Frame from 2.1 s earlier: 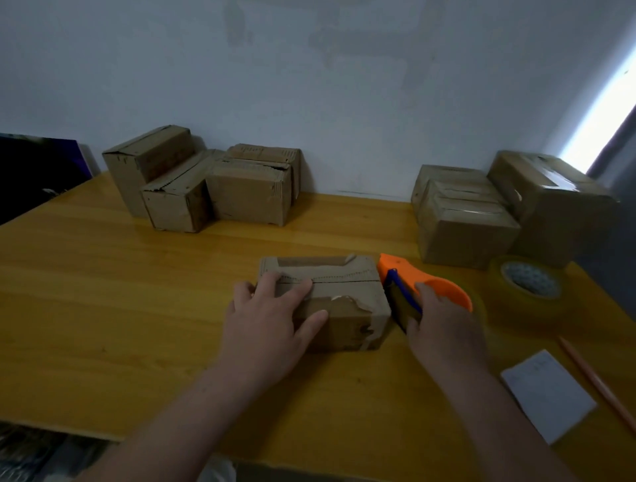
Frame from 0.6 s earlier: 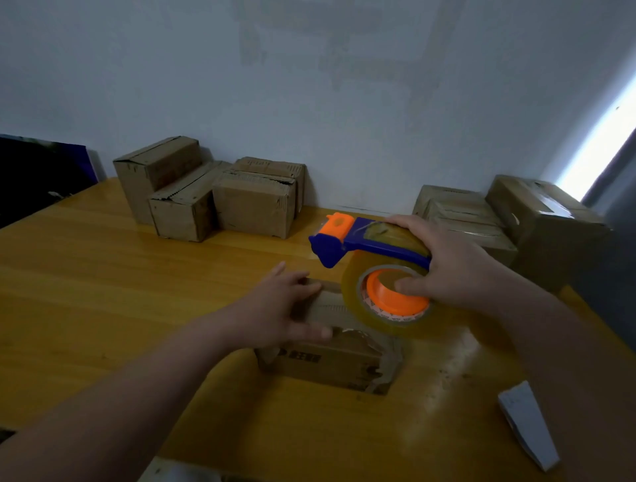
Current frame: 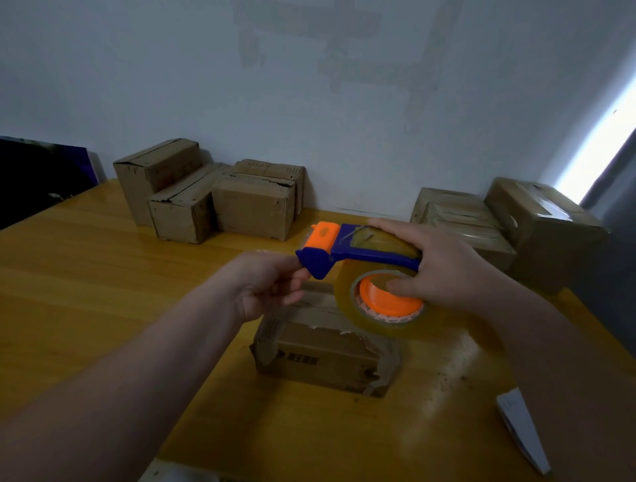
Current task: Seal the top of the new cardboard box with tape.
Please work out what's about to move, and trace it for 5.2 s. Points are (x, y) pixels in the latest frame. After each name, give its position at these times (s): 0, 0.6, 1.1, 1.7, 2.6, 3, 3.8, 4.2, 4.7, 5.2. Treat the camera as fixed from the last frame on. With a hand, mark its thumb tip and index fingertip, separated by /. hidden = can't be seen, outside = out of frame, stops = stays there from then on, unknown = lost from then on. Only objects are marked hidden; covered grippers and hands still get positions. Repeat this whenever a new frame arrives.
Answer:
small brown cardboard box with torn patches: (328, 340) (328, 340) (328, 340) (328, 340) (328, 344) (331, 344) (336, 341) (339, 341) (293, 321) (291, 320)
orange and blue tape dispenser with clear tape: (374, 275) (383, 288) (365, 289) (364, 290) (366, 291) (369, 289) (422, 305) (417, 304) (353, 287) (395, 317)
left hand: (305, 265)/(309, 268) (262, 284)/(263, 290) (261, 297)/(259, 316) (260, 306)/(254, 313) (319, 332)/(279, 267) (325, 335)/(307, 276) (326, 332)/(300, 272) (366, 340)/(334, 284) (304, 329)/(299, 272) (304, 336)/(288, 265)
right hand: (378, 281)/(359, 213) (387, 289)/(339, 239) (352, 280)/(310, 250) (345, 279)/(307, 248) (347, 282)/(312, 249) (360, 283)/(325, 242) (429, 303)/(388, 254) (411, 296)/(378, 252) (346, 279)/(324, 234) (407, 331)/(375, 272)

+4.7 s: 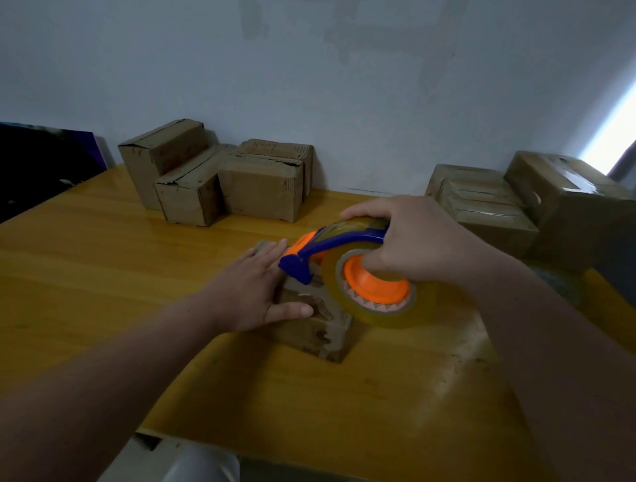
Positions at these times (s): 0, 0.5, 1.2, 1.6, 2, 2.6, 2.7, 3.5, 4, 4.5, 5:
small brown cardboard box with torn patches: (301, 302) (299, 300) (278, 289) (285, 283) (287, 285) (290, 284) (289, 283) (289, 282) (294, 276) (293, 272) (291, 271)
orange and blue tape dispenser with clear tape: (363, 266) (407, 297) (380, 304) (409, 328) (426, 339) (402, 336) (401, 330) (403, 331) (442, 306) (412, 276) (416, 279)
left hand: (312, 310)/(308, 252) (312, 317)/(295, 245) (339, 326)/(332, 260) (319, 323)/(325, 250) (320, 322)/(339, 263) (317, 319)/(339, 261) (319, 317)/(340, 260) (317, 312)/(342, 260) (288, 309)/(334, 265) (331, 277)/(328, 244) (317, 329)/(310, 274)
right hand: (355, 258)/(332, 211) (420, 311)/(386, 250) (392, 323)/(365, 256) (415, 345)/(392, 278) (437, 360)/(411, 286) (379, 328)/(354, 282) (378, 316)/(353, 278) (391, 313)/(389, 314) (421, 287)/(424, 251) (399, 282)/(428, 241) (403, 289)/(435, 246)

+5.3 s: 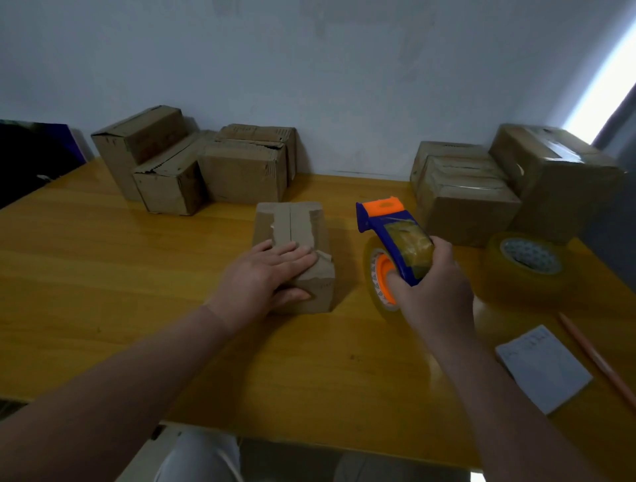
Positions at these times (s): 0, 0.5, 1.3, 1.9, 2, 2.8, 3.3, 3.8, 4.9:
small brown cardboard box with torn patches: (292, 256) (287, 252) (306, 264) (306, 264) (306, 264) (306, 264) (306, 264) (306, 264) (300, 259)
orange and blue tape dispenser with clear tape: (399, 256) (398, 258) (405, 249) (390, 277) (414, 284) (406, 306) (405, 314) (394, 317) (425, 342)
left hand: (306, 296)/(312, 258) (288, 291)/(294, 232) (331, 203)/(321, 203) (281, 230)/(284, 235) (251, 228)/(252, 234) (257, 259)/(251, 275) (257, 268)/(256, 281) (254, 263)/(248, 235) (294, 306)/(316, 247)
right hand: (383, 266)/(423, 231) (389, 278)/(423, 257) (416, 292)/(429, 225) (403, 300)/(388, 217) (417, 301)/(402, 224) (423, 324)/(394, 257) (421, 334)/(396, 262) (404, 339)/(384, 262) (414, 354)/(395, 274)

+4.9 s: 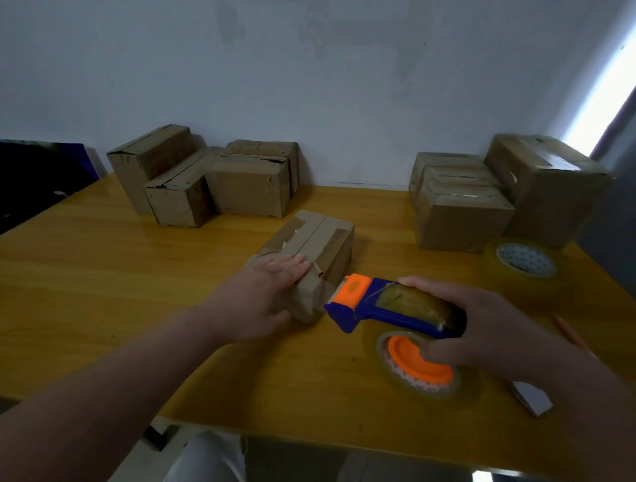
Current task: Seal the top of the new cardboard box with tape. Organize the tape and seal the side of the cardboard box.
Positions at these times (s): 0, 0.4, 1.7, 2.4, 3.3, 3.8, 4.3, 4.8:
small brown cardboard box with torn patches: (301, 265) (300, 264) (285, 267) (285, 268) (290, 271) (300, 283) (300, 278) (300, 277)
orange and blue tape dispenser with clear tape: (408, 331) (380, 318) (398, 283) (383, 280) stops
left hand: (296, 310)/(316, 253) (296, 308)/(317, 253) (310, 280)/(320, 243) (300, 294)/(319, 259) (297, 187)/(316, 179) (318, 233)/(328, 227) (340, 261)/(322, 244) (335, 248)/(326, 239)
right hand: (409, 352)/(389, 277) (377, 335)/(355, 281) (389, 304)/(394, 257) (328, 323)/(322, 285) (303, 280)/(322, 214) (347, 229)/(339, 228) (339, 228)/(339, 234) (338, 205)/(334, 225)

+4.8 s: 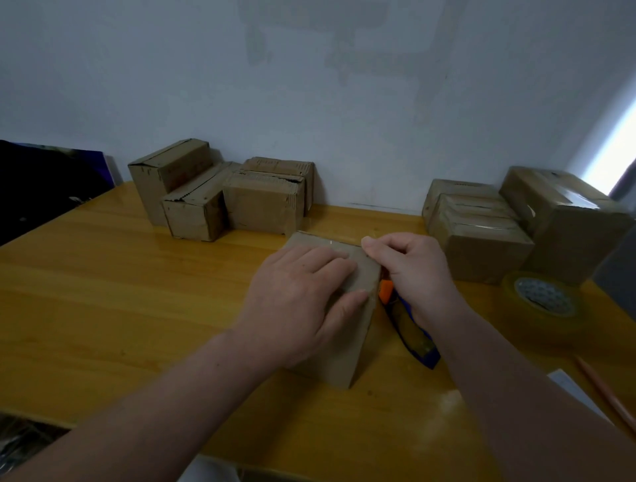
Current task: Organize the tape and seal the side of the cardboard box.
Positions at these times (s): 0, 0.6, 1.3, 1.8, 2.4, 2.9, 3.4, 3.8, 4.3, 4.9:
small brown cardboard box with torn patches: (326, 308) (321, 311) (319, 313) (320, 312) (330, 311) (330, 315) (335, 317) (334, 319) (340, 325) (342, 286)
left hand: (366, 282)/(353, 270) (329, 254)/(285, 208) (321, 252)/(320, 236) (318, 250)/(309, 268) (322, 250)/(326, 262) (304, 245)/(311, 233) (300, 247)/(311, 237) (301, 249)/(311, 239) (394, 290)/(347, 239) (331, 269)/(304, 211)
right hand: (365, 235)/(359, 254) (338, 225)/(344, 226) (343, 222)/(340, 239) (299, 227)/(302, 231) (375, 201)/(347, 231) (330, 265)/(318, 226) (364, 231)/(354, 249) (319, 228)/(328, 241) (377, 269)/(366, 268) (393, 253)/(388, 248)

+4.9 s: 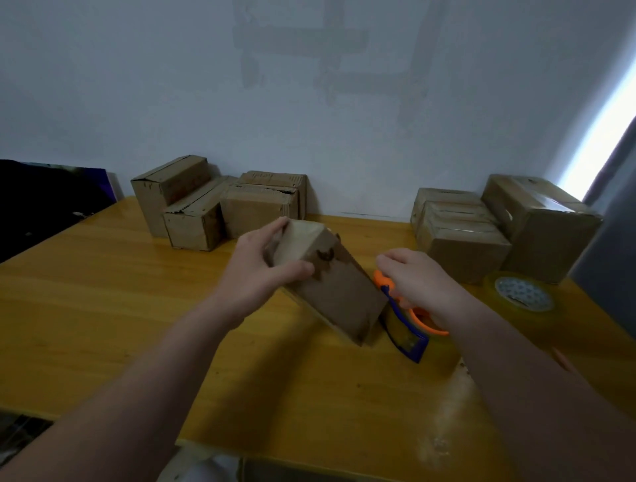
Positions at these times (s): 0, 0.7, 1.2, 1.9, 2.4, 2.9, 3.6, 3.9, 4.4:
small brown cardboard box with torn patches: (326, 281) (304, 298) (309, 298) (314, 288) stops
orange and blue tape dispenser with clear tape: (416, 315) (416, 315) (414, 314) (388, 267) (377, 286) (384, 295) (404, 307) (402, 310) (402, 314)
left hand: (317, 267)/(294, 217) (253, 272)/(249, 244) (334, 319)/(339, 278) (319, 259)/(322, 249) (314, 270)/(319, 271) (317, 266)/(320, 271) (265, 284)/(267, 298) (266, 290)/(266, 304) (265, 297)/(269, 305)
right hand: (376, 253)/(372, 250) (348, 279)/(343, 276) (396, 324)/(406, 287) (381, 279)/(396, 227) (376, 294)/(375, 241) (393, 312)/(368, 241) (414, 321)/(373, 265) (413, 324)/(372, 269) (414, 331)/(373, 272)

